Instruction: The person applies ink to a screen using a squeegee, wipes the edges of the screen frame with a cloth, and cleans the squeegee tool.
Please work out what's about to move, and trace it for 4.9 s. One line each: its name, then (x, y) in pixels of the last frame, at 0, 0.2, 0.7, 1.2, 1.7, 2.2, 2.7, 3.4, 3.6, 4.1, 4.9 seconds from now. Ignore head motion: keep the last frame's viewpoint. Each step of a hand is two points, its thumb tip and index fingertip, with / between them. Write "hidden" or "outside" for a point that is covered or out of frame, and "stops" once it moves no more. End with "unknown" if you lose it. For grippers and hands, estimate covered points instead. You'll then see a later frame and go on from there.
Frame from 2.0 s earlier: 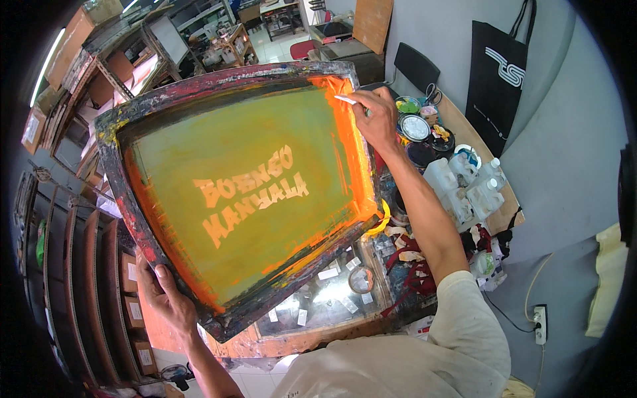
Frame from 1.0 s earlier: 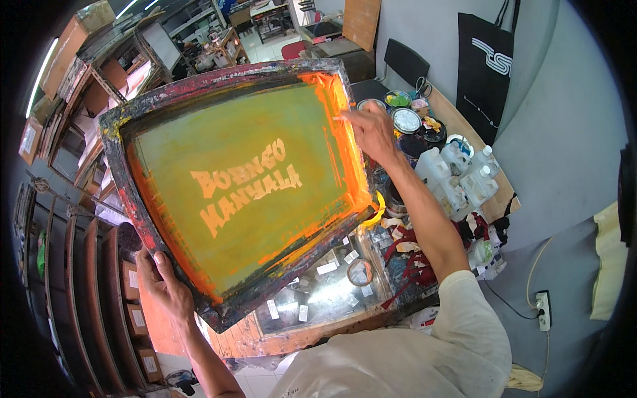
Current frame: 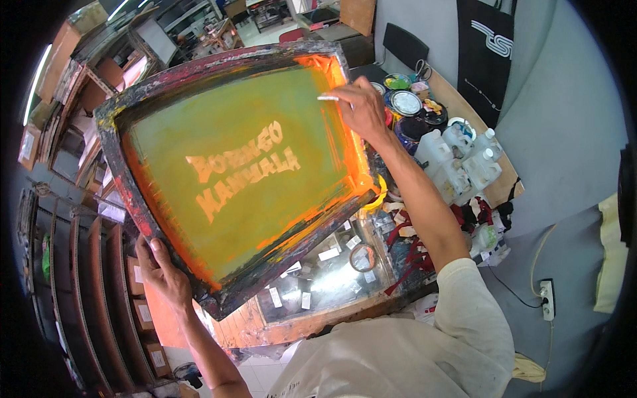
small white ink scraper: (327, 98) (327, 116) (343, 130) (330, 80) (323, 60) (334, 92) (352, 151) (357, 164) (349, 158) (356, 183) (367, 172)
right hand: (346, 99)/(333, 97) (343, 118)/(328, 115) (358, 131)/(345, 127) (342, 83)/(330, 77) (332, 63)/(329, 59) (349, 94)/(338, 91) (366, 150)/(355, 147) (370, 168)/(361, 161) (364, 164)/(355, 156) (360, 184)/(358, 177) (372, 171)/(370, 167)

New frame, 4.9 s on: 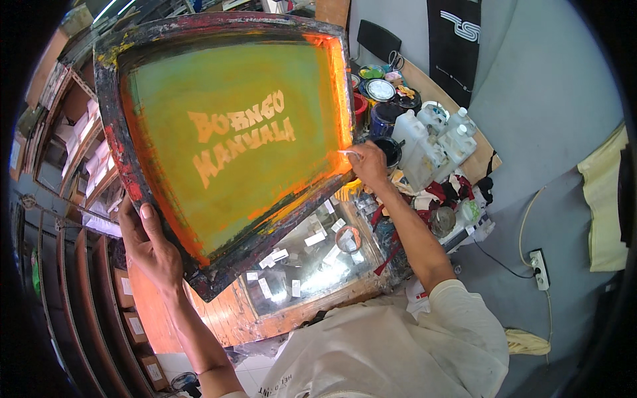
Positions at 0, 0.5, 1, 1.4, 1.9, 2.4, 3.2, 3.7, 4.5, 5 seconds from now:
ink-stained screen printing frame: (234, 133) (239, 132) (241, 129) (245, 127) (249, 125) (250, 124) (248, 119) (244, 117) (249, 117) (256, 115)
small white ink scraper: (345, 152) (341, 144) (344, 155) (346, 160) (345, 166) (340, 163) (349, 134) (350, 56) (336, 166) (344, 169)
left hand: (143, 206)/(139, 188) (145, 207)/(136, 186) (146, 208)/(136, 187) (147, 207)/(138, 186) (147, 205)/(137, 183) (149, 204)/(136, 180) (146, 191)/(136, 171) (142, 187)/(137, 169) (146, 182)/(140, 166) (149, 185)/(139, 165)
right hand: (351, 152)/(348, 148) (354, 152)/(344, 142) (354, 161)/(346, 152) (357, 167)/(350, 160) (354, 169)/(351, 167) (355, 167)/(345, 161) (362, 136)/(355, 132) (361, 63)/(354, 56) (352, 169)/(344, 161) (356, 172)/(349, 169)

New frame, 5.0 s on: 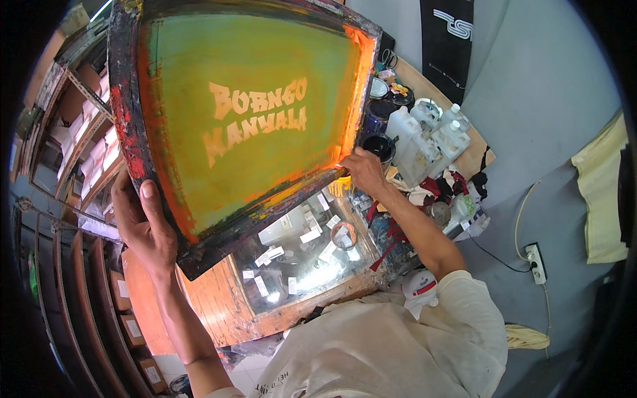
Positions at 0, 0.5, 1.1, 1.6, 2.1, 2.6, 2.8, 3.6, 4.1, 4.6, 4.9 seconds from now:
ink-stained screen printing frame: (251, 111) (251, 109) (244, 111) (246, 110) (248, 111) (253, 108) (253, 109) (246, 113) (221, 143) (219, 157) (217, 165)
small white ink scraper: (338, 165) (368, 64) (341, 117) (341, 157) (339, 160) (344, 167) (350, 163) (346, 167) stops
left hand: (146, 181)/(135, 162) (145, 176)/(134, 159) (142, 174)/(138, 161) (141, 175)/(141, 160) (142, 178)/(139, 160) (146, 179)/(137, 160) (145, 177)/(137, 160) (140, 173)/(135, 159) (135, 201)/(137, 192) (140, 220)/(145, 217) (144, 230)/(150, 226)
right hand: (351, 168)/(344, 165) (372, 71)/(364, 66) (352, 125)/(344, 117) (352, 161)/(344, 155) (350, 166)/(345, 162) (358, 169)/(347, 165) (359, 166)/(350, 161) (355, 173)/(346, 166) (358, 171)/(351, 165) stops

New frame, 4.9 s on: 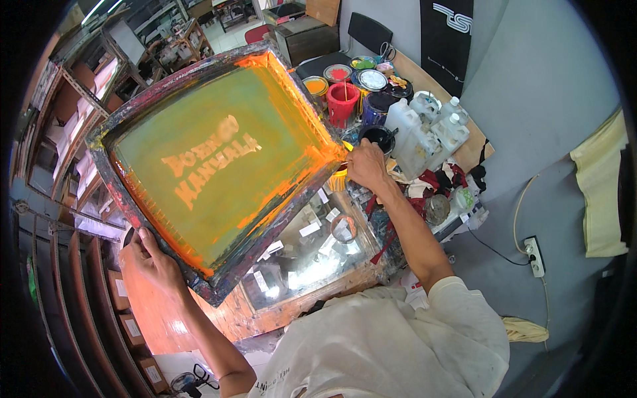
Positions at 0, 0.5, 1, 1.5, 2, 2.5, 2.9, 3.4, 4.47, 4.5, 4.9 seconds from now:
ink-stained screen printing frame: (214, 160) (214, 162) (222, 157) (220, 164) (214, 169) (223, 161) (219, 155) (187, 170) (182, 180) (181, 178) (177, 174)
small white ink scraper: (344, 163) (354, 157) (352, 165) (406, 84) (395, 80) stops
yellow ink cup: (339, 176) (339, 176) (339, 176) (339, 176) (339, 176) (339, 176) (339, 176) (339, 176) (339, 176) (339, 176) (335, 157)
left hand: (141, 230)/(147, 225) (147, 241)/(153, 238) (147, 239)/(153, 236) (143, 256)/(145, 250) (145, 261)/(150, 258) (156, 255)/(163, 259) (180, 263)/(187, 264) (223, 261)/(229, 255) (94, 115)/(104, 108) (93, 116)/(102, 108) (87, 125)/(95, 121)
right hand: (355, 162)/(354, 161) (368, 160)/(357, 158) (364, 169)/(353, 163) (413, 79)/(411, 77) (412, 90)/(411, 90) (324, 183)/(308, 184) (321, 151)/(315, 149) (267, 118)/(266, 116) (300, 159)/(315, 110) (309, 164)/(321, 112) (336, 160)/(327, 120)

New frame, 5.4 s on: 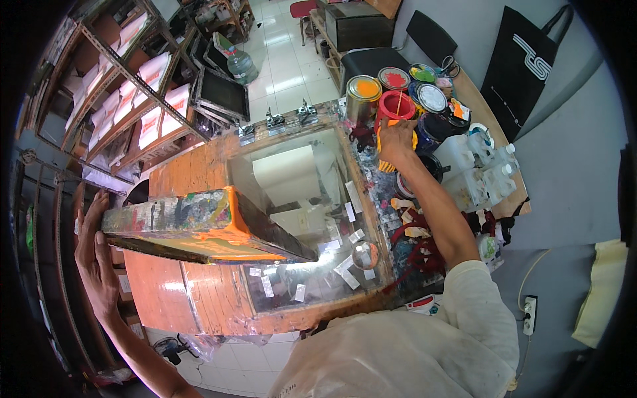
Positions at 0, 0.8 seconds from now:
left hand: (100, 230)/(104, 201) (104, 210)/(111, 184)
right hand: (387, 150)/(388, 118) (356, 151)/(352, 149)

